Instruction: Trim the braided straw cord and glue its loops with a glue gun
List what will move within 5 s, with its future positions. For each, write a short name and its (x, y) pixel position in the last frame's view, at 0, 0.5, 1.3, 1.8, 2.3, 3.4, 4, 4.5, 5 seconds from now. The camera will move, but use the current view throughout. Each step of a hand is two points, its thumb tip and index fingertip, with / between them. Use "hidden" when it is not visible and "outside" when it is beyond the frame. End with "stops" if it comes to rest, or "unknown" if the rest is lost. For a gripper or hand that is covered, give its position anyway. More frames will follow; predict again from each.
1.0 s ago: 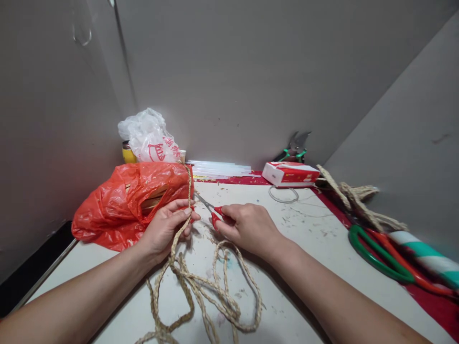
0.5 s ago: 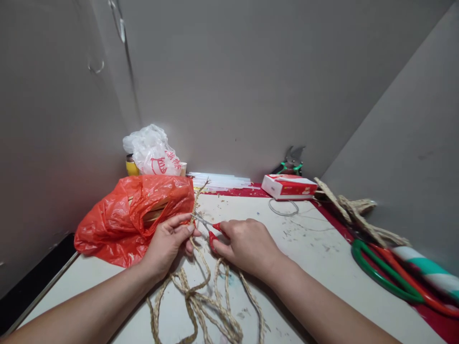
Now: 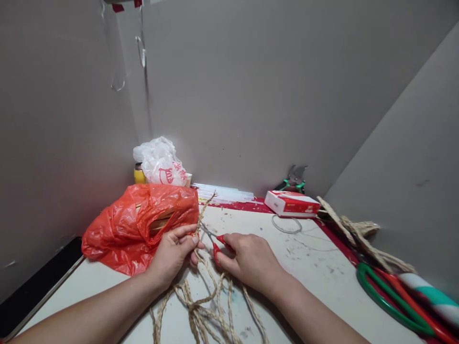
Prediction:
small red-handled scissors: (214, 241) (218, 237) (213, 246) (230, 226) (242, 218) (235, 224) (217, 242) (217, 245) (218, 241)
braided straw cord: (201, 304) (198, 302) (193, 306) (197, 298) (210, 299) (211, 313) stops
left hand: (201, 236)/(198, 228) (199, 235)/(197, 228) (199, 238)/(203, 229) (203, 240)/(205, 234) (214, 261)/(217, 253) (211, 247)/(211, 245) (201, 237)/(201, 232) stops
right hand: (221, 250)/(227, 253) (224, 246)/(231, 255) (222, 256)/(228, 261) (225, 232)/(231, 247) (231, 221)/(235, 236) (225, 233)/(235, 248) (225, 251)/(230, 248) (224, 254)/(237, 263) (226, 249)/(236, 261)

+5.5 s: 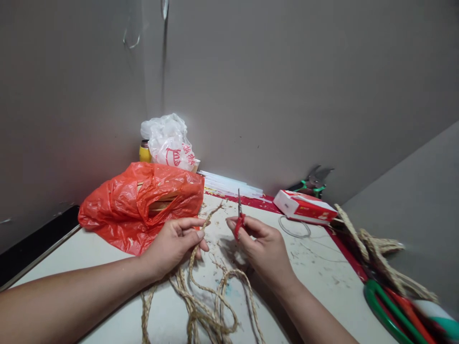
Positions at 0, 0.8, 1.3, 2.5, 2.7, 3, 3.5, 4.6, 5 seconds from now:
small red-handled scissors: (240, 217) (239, 219) (243, 215) (245, 216) (228, 224) (226, 225) (237, 217) (217, 231) (219, 228)
braided straw cord: (199, 298) (200, 300) (200, 303) (190, 301) (189, 301) (189, 302) (191, 300) (185, 297) (184, 298)
left hand: (210, 232)/(209, 226) (213, 241)/(214, 239) (219, 248)/(217, 249) (215, 245)/(216, 237) (215, 244)/(216, 236) (217, 248)/(215, 241) (212, 241)/(209, 236) (201, 223)/(200, 224) (199, 223)/(201, 218)
right hand: (231, 225)/(230, 232) (228, 225)/(222, 220) (230, 225)/(236, 236) (231, 222)/(240, 242) (219, 232)/(221, 240) (219, 235)/(220, 242) (229, 226)/(234, 238) (224, 242)/(231, 248) (225, 237)/(231, 248)

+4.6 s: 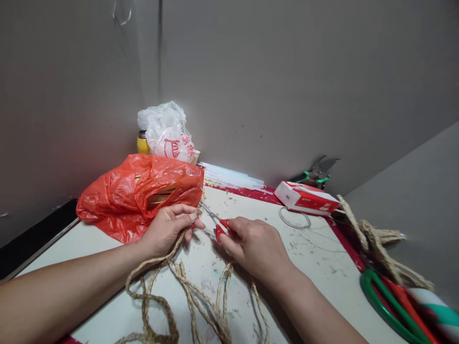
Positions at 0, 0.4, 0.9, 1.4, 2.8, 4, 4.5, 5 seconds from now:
small red-handled scissors: (217, 223) (219, 220) (229, 207) (233, 204) (284, 194) (290, 190) (279, 189) (274, 189)
braided straw cord: (184, 287) (187, 302) hidden hidden (392, 76) (273, 172) (267, 179) (267, 179)
left hand: (200, 215)/(198, 216) (198, 216)/(201, 211) (204, 228)/(204, 221) outside (296, 96)/(302, 84) (241, 197)/(234, 184) (215, 204)/(210, 191) (204, 189)/(199, 184)
right hand: (223, 233)/(230, 239) (224, 228)/(230, 239) (230, 216)/(234, 214) (234, 212)/(235, 216) (283, 188)/(271, 198) (285, 187)/(271, 199) (276, 187)/(262, 199) (271, 187)/(259, 200)

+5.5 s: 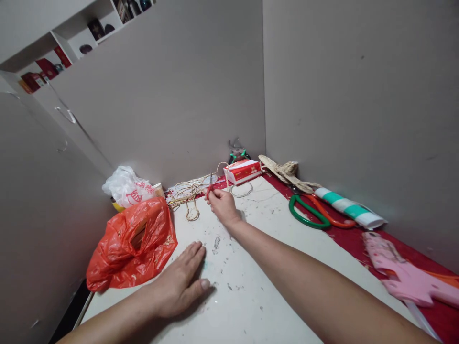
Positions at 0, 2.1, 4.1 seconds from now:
small red-handled scissors: (210, 188) (239, 171) (228, 174)
left hand: (206, 282)/(205, 246) (228, 235)/(219, 215) (231, 233)/(229, 212)
right hand: (206, 189)/(209, 199) (231, 171)/(228, 182) (221, 176)/(221, 188)

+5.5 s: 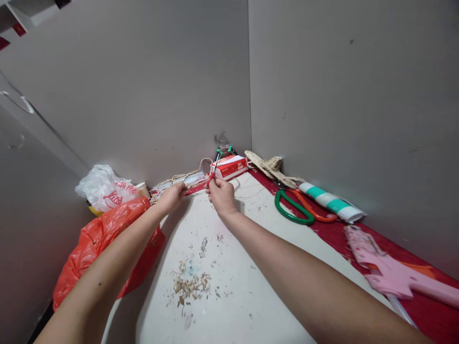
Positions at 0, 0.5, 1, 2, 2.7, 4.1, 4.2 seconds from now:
small red-handled scissors: (213, 173) (212, 174) (225, 170) (220, 174) (216, 174) (266, 213) (276, 224)
braided straw cord: (176, 185) (175, 181) (172, 194) stops
pile of straw clippings: (190, 287) (190, 287) (190, 287) (190, 287) (193, 295) (200, 310) (201, 311)
left hand: (186, 192)/(187, 193) (174, 185)/(173, 181) (212, 212)/(212, 206) (163, 303)/(164, 261) (182, 278)/(186, 248) (200, 313)/(210, 304) (184, 279)/(201, 283)
right hand: (207, 176)/(207, 189) (206, 177)/(209, 191) (218, 172)/(215, 183) (212, 174)/(212, 185) (208, 177)/(209, 188) (269, 219)/(290, 225) (281, 231)/(300, 240)

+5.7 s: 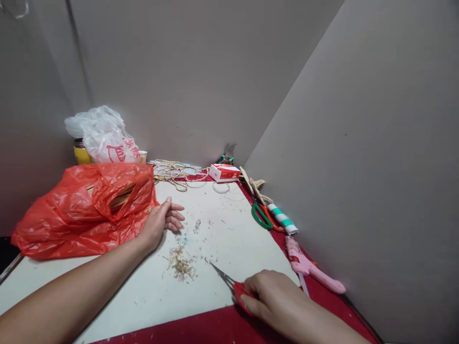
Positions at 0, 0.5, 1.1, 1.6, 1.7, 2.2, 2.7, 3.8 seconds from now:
small red-handled scissors: (234, 287) (229, 287) (223, 285) (241, 253) (240, 256) (237, 272) (228, 264) (199, 260)
pile of straw clippings: (180, 263) (180, 263) (180, 263) (149, 294) (141, 301) (99, 343) hidden hidden
left hand: (172, 197)/(183, 210) (173, 197)/(184, 210) (170, 196)/(184, 209) (207, 298)/(218, 265) (197, 304)/(213, 272) outside outside/(183, 293) unknown
right hand: (248, 296)/(260, 310) (243, 305)/(258, 313) (234, 296)/(252, 312) (243, 265)/(261, 277) (243, 268)/(261, 280) (234, 281)/(256, 295) (224, 277)/(239, 284) (192, 273)/(208, 281)

